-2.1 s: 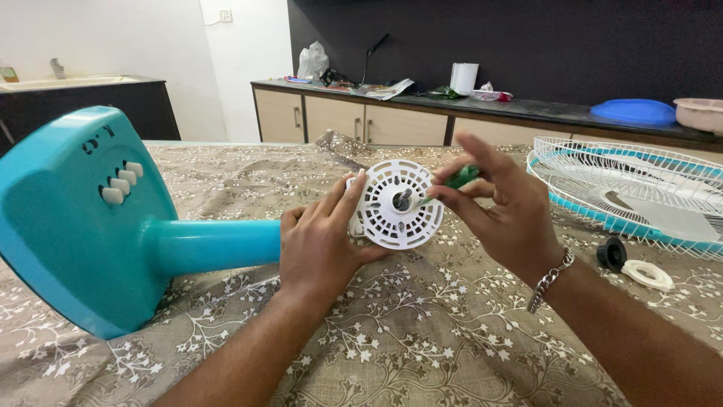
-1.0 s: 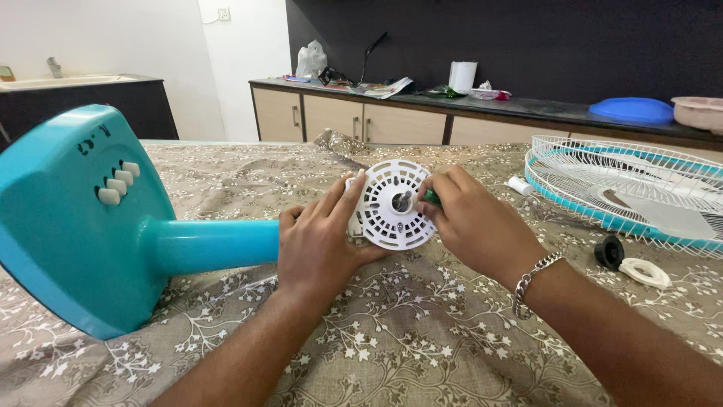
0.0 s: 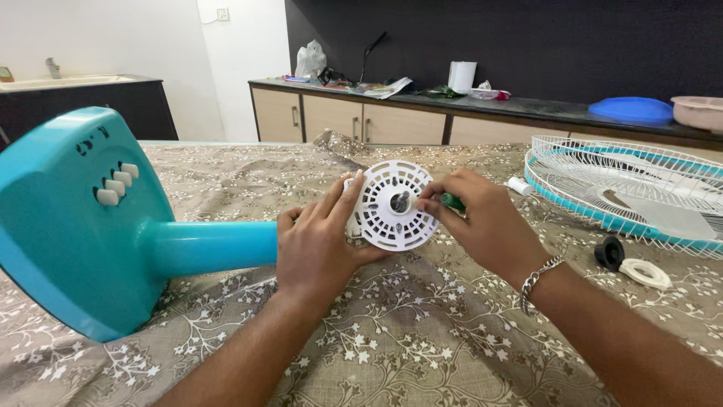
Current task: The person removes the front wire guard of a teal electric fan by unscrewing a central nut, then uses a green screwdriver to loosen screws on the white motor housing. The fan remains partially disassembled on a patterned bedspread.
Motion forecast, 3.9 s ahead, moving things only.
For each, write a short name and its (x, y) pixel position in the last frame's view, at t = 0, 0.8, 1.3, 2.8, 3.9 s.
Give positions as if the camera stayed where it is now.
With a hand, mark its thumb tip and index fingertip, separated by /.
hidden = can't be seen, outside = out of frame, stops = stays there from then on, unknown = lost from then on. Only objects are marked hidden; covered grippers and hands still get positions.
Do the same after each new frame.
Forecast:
green screwdriver: (444, 200) (443, 198) (466, 181) (448, 186) (423, 193)
right hand: (422, 209)/(425, 204) (428, 202)/(429, 204) (468, 151)/(456, 173) (448, 196)/(458, 154) (426, 203)/(423, 188)

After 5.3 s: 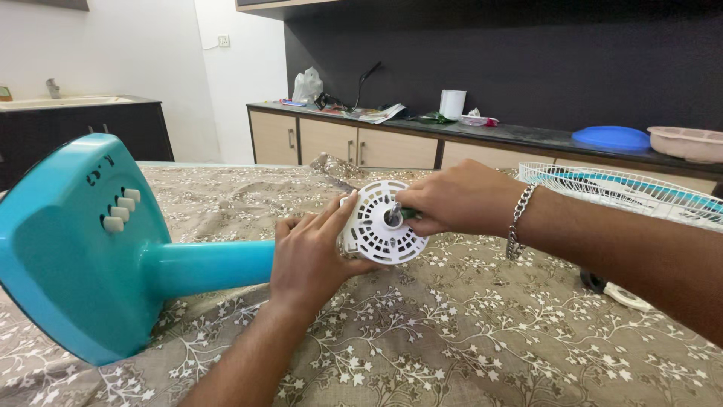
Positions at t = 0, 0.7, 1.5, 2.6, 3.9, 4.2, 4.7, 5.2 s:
green screwdriver: (408, 213) (412, 217) (412, 209) (424, 209) (522, 242) (453, 160) (452, 206) (430, 216)
left hand: (385, 276)/(356, 193) (384, 277)/(352, 191) (382, 276)/(351, 191) (377, 277)/(353, 188) (381, 270)/(342, 189) (383, 263)/(340, 191) stops
right hand: (406, 230)/(416, 210) (407, 237)/(428, 220) (409, 229)/(421, 216) (411, 228)/(417, 218) (523, 207)/(500, 225) (465, 159)/(453, 169) (446, 204)/(447, 196) (411, 223)/(419, 215)

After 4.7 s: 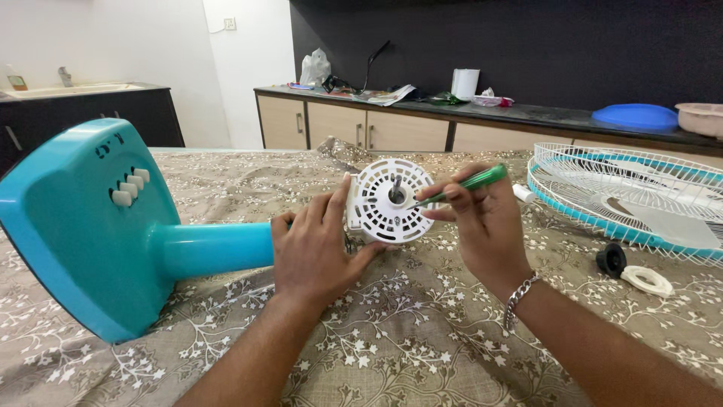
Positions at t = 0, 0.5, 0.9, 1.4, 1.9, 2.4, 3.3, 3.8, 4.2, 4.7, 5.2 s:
green screwdriver: (458, 189) (434, 200) (414, 205) (404, 202) (417, 203) (408, 199) (409, 201) (404, 206) (408, 195) (411, 190) (404, 202)
left hand: (387, 248)/(341, 178) (386, 250)/(339, 176) (387, 258)/(356, 174) stops
right hand: (450, 187)/(452, 179) (414, 209)/(423, 200) (398, 222)/(402, 204) (397, 221)/(390, 181) (408, 222)/(402, 174) (404, 217)/(394, 177) (407, 218)/(392, 183) (400, 220)/(388, 191) (404, 207)/(397, 177) (407, 197)/(399, 166) (400, 207)/(395, 189)

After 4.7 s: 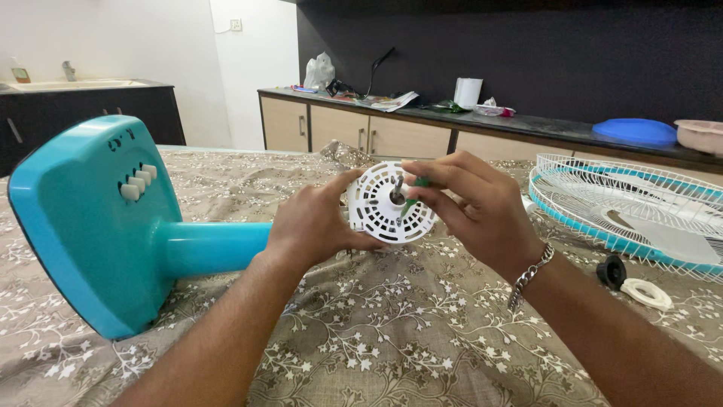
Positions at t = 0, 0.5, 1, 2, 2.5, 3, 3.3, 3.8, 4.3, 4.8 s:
green screwdriver: (416, 190) (408, 201) (412, 201) (412, 197) (408, 199) (416, 187) (414, 188) (413, 195) (419, 189) (401, 191)
right hand: (412, 197)/(405, 166) (404, 206)/(400, 188) (414, 214)/(397, 189) (409, 215)/(399, 180) (401, 217)/(389, 180) (408, 198)/(400, 162) (412, 194)/(398, 153) (406, 213)/(394, 178) (410, 203)/(403, 170) (399, 205)/(382, 168)

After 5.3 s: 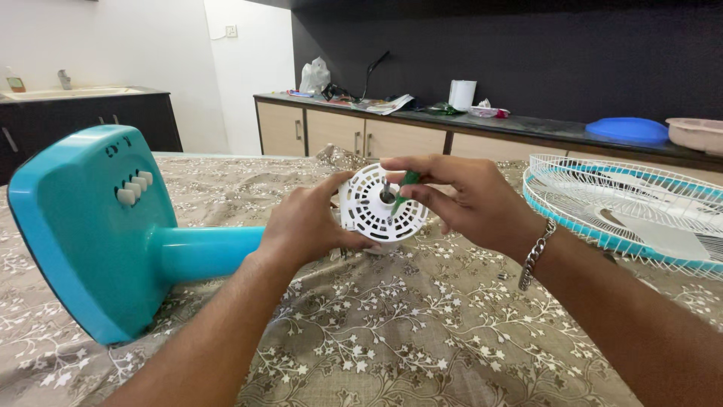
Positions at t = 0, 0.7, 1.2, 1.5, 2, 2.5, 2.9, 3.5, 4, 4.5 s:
green screwdriver: (404, 188) (397, 190) (400, 188) (408, 194) (414, 189) (415, 185) (438, 222) (427, 255) stops
left hand: (374, 253)/(350, 173) (373, 255)/(351, 176) (376, 254)/(352, 175) (376, 251)/(351, 175) (376, 254)/(352, 174) (377, 251)/(351, 172) (367, 261)/(367, 161) (369, 260)/(380, 159) stops
right hand: (408, 194)/(390, 160) (396, 205)/(374, 171) (398, 200)/(379, 163) (408, 205)/(390, 176) (413, 203)/(396, 170) (405, 193)/(388, 163) (425, 231)/(447, 225) (423, 239)/(409, 255) (419, 237)/(401, 249) (418, 236)/(403, 245)

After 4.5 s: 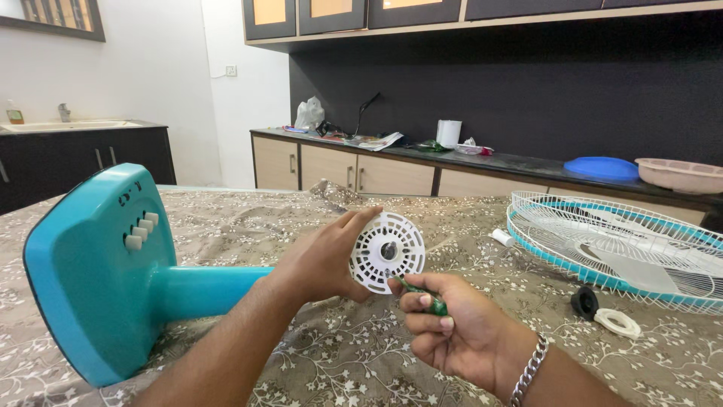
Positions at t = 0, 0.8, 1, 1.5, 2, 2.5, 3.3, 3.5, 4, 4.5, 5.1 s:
green screwdriver: (420, 294) (419, 294) (418, 296) (420, 289) (422, 286) (428, 295) (413, 288) (410, 286) (419, 294) (403, 284) hidden
left hand: (365, 299)/(378, 206) (368, 299)/(380, 207) (366, 301)/(379, 208) (371, 298)/(388, 211) (373, 296)/(386, 211) (369, 296)/(384, 205) (380, 295)/(383, 215) (377, 297)/(381, 216) (370, 297)/(375, 216) (367, 296)/(368, 213) (369, 296)/(362, 205)
right hand: (410, 277)/(395, 286) (411, 278)/(389, 287) (412, 280)/(392, 288) (406, 282)/(387, 295) (418, 275)/(413, 301) (414, 280)/(395, 296) (410, 296)/(424, 306) (411, 288)/(421, 304) (408, 278)/(402, 290) (396, 291)/(401, 301) (426, 268)/(426, 295)

